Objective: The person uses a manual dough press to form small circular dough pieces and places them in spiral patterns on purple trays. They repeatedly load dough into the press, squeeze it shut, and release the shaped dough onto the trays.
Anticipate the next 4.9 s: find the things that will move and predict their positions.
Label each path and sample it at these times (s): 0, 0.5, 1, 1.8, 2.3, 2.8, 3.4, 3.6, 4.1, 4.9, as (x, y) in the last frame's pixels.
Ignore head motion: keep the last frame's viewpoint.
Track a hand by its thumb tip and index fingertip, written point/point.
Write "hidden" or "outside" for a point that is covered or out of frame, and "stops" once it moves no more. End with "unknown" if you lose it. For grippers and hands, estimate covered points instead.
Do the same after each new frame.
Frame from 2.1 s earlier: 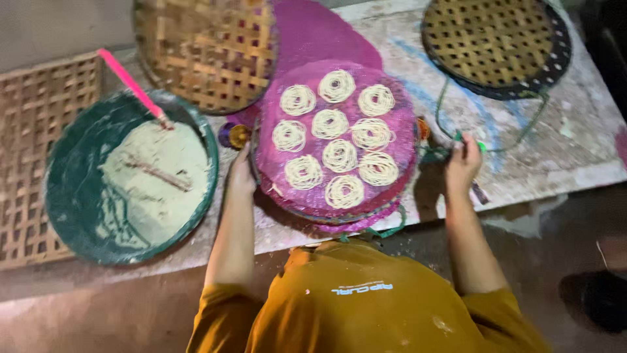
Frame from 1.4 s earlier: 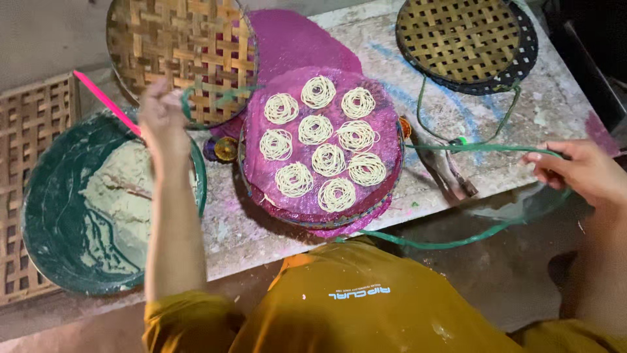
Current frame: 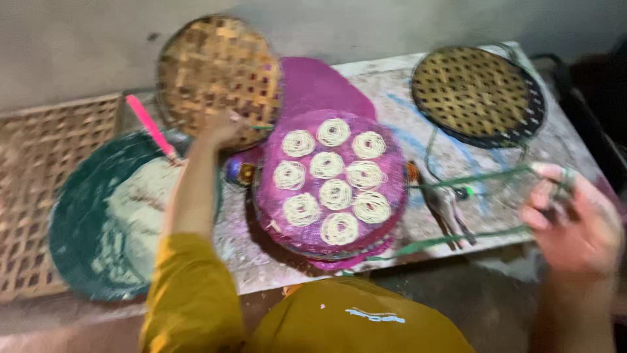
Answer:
stack of trays with dough spirals and green rope handles: (331, 181) (337, 179) (523, 171) (566, 179) (555, 176) stops
blue square plastic container: hidden hidden (340, 190) (340, 190) (349, 175) (347, 184) stops
small amber plastic cup: (246, 174) (246, 174) (246, 174) (246, 174) (246, 174) (251, 166) (361, 208) (398, 221) (502, 193) hidden
small blue-violet plastic cup: hidden hidden hidden (280, 185) (280, 185) (268, 180) (367, 207) (414, 219) (521, 189) hidden
small dark purple plastic cup: hidden hidden hidden hidden hidden hidden (377, 190) (423, 203) (545, 178) (565, 99)
left hand: (249, 119)/(241, 121) (278, 58)/(279, 53) (502, 56)/(496, 36) (488, 125)/(487, 89) (275, 196)/(264, 189) (256, 164)/(224, 146) (368, 217)/(363, 173) (411, 231)/(409, 179) (450, 206)/(450, 167) (438, 183)/(431, 152)
right hand: (581, 193)/(546, 183) outside outside outside (383, 156)/(375, 148) (262, 184)/(256, 162) (369, 212)/(379, 184) (419, 221)/(426, 193) (522, 195)/(542, 169) (536, 112)/(565, 94)

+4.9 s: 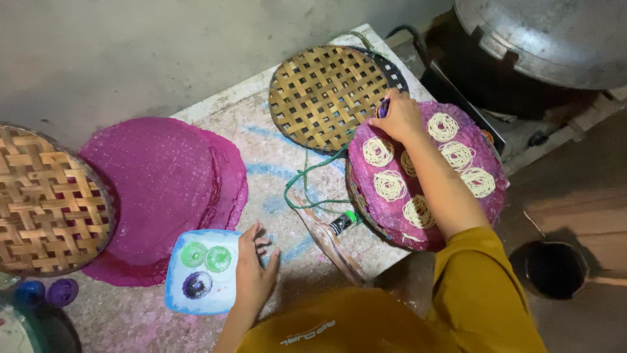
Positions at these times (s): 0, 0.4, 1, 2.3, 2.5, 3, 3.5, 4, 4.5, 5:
light brown round woven bamboo tray: (41, 201) (41, 201) (41, 201) (41, 201) (41, 201) (41, 201) (41, 201) (14, 190) (146, 223) (193, 258)
small amber plastic cup: hidden hidden (368, 218) (368, 201) stops
small blue-violet plastic cup: hidden hidden (383, 213) (489, 193) stops
small dark purple plastic cup: (384, 108) (386, 111) (380, 129) (384, 111) (387, 103) stops
round purple mesh sheet: (149, 189) (149, 189) (149, 189) (149, 189) (149, 189) (149, 189) (149, 189) (144, 175) (212, 121) (207, 224)
left hand: (277, 251)/(256, 222) (280, 252)/(262, 223) (278, 265)/(263, 235) (242, 273)/(218, 249) (226, 269)/(200, 248) (176, 306)/(145, 295) (137, 268)/(106, 258) (73, 222)/(31, 191) (135, 319)/(133, 302) (218, 333)/(203, 318)
right hand: (369, 122)/(388, 96) (371, 124)/(391, 99) (371, 233)/(384, 195) (361, 124)/(383, 83) (301, 123)/(308, 107) (289, 99)/(274, 106) (164, 184)/(161, 163) (151, 226)/(154, 218) (223, 116)/(221, 114) (216, 307)/(204, 301)

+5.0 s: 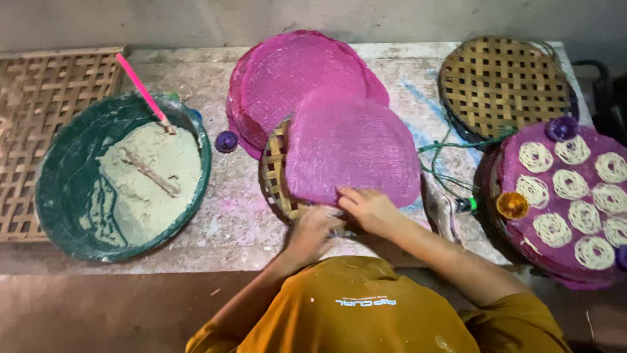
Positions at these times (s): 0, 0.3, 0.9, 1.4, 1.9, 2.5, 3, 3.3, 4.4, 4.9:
light brown round woven bamboo tray: (318, 172) (328, 172) (358, 170) (370, 150) stops
round purple mesh sheet: (351, 149) (344, 172) (374, 154) stops
wooden dough press: (440, 208) (440, 208) (467, 212) (375, 194) (230, 284) (99, 222) (100, 259) (104, 281) (133, 218) (131, 215)
green basin of dough: (123, 176) (123, 176) (123, 176) (123, 176) (123, 176) (123, 176) (124, 156) (145, 164) (185, 190) (185, 190)
flat wooden dough stick: (151, 174) (151, 174) (151, 174) (151, 174) (151, 174) (151, 174) (151, 174) (151, 174) (213, 173) (238, 221)
left hand: (331, 236)/(331, 216) (269, 194)/(269, 180) (329, 202)/(327, 188) (335, 221)/(314, 184) (228, 261)/(235, 242) (84, 262)/(105, 245) (124, 273)/(129, 266) (133, 286)/(131, 275) (143, 219)/(128, 216) (141, 215)/(123, 210)
right hand: (348, 213)/(344, 203) (354, 232)/(355, 214) (463, 252)/(476, 239) (407, 227)/(398, 210) (230, 268)/(234, 241) (129, 143)/(115, 148) (211, 140)/(211, 147) (233, 161)/(229, 156) (227, 170)/(209, 170) (257, 221)/(234, 222)

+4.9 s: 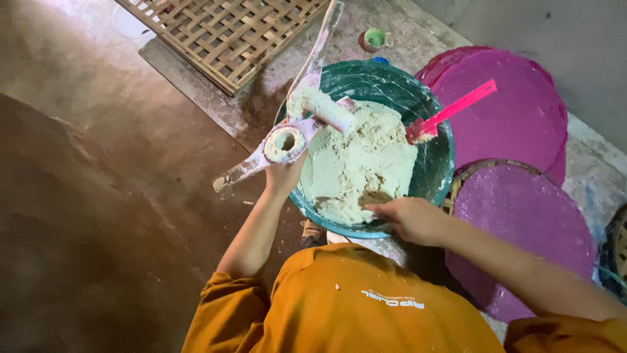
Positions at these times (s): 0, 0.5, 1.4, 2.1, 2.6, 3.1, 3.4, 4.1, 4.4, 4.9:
wooden dough press: (294, 132) (361, 171) (353, 160) (320, 110) (317, 94) (323, 87) (333, 73) (330, 77) (279, 74) outside
flat wooden dough stick: (364, 206) (386, 168) (377, 174) (342, 160) (354, 147) (388, 77) (366, 89) (353, 80) (333, 128) (400, 203)
left hand: (308, 142)/(300, 128) (366, 191)/(369, 154) (350, 174)/(354, 131) (327, 115)/(313, 84) (317, 112)/(317, 77) (320, 130)/(327, 112) (341, 114)/(342, 96) (333, 117)/(328, 63) (308, 118)/(303, 92) outside/(569, 326)
right hand: (388, 223)/(365, 206) (402, 185)/(402, 180) (419, 198)/(415, 190) (372, 185)/(366, 162) (391, 170)/(381, 151) (415, 118)/(413, 94) (379, 123)/(385, 101) (361, 120)/(360, 101) (355, 156)/(352, 132) outside

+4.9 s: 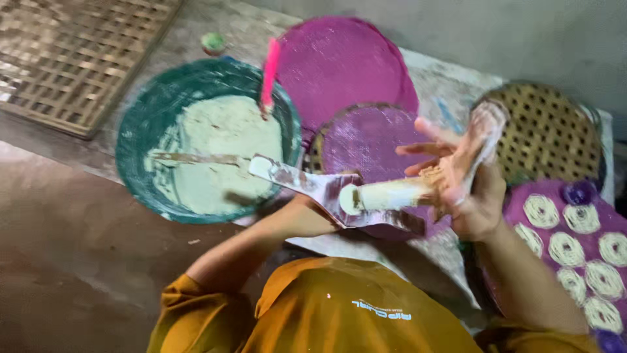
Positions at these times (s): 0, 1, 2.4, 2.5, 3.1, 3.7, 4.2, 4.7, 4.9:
wooden dough press: (377, 196) (410, 204) (384, 175) (384, 174) (423, 161) (374, 180) (350, 142) (354, 140) (361, 130)
left hand: (363, 222)/(364, 192) (336, 145)/(360, 130) (340, 151)/(359, 160) (347, 158)/(359, 172) (291, 173)/(301, 164) (300, 131)/(332, 123) (287, 100)/(303, 108) (291, 98)/(307, 107) (298, 91)/(314, 98)
right hand: (442, 189)/(466, 118) (449, 218)/(430, 255) (418, 194)/(414, 207) (417, 194)/(415, 205) (458, 197)/(426, 203) (415, 196)/(402, 227) (382, 155)/(391, 180) (383, 150)/(392, 175) (389, 143)/(398, 160)

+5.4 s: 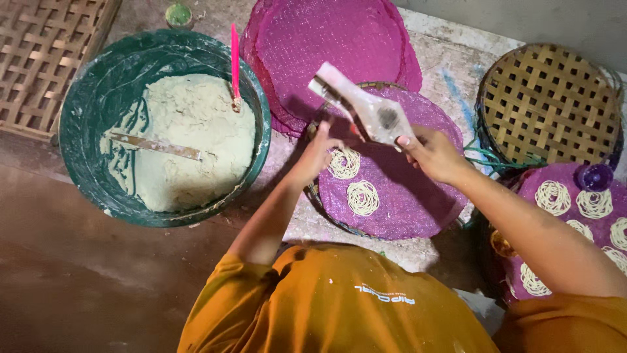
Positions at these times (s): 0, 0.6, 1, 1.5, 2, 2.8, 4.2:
wooden dough press: (374, 116) (370, 108) (362, 99) (363, 89) (374, 70) (310, 306) (48, 140)
left hand: (323, 125)/(330, 117) (290, 54)/(313, 72) (285, 52)/(306, 70) (292, 41)/(309, 59) (335, 74)/(344, 89) (300, 318)/(329, 283) (74, 142)/(49, 127)
right hand: (400, 139)/(402, 147) (402, 120)/(409, 144) (389, 108)/(400, 127) (393, 99)/(404, 114) (403, 93)/(409, 109) (374, 309)/(360, 252) (161, 118)/(155, 112)

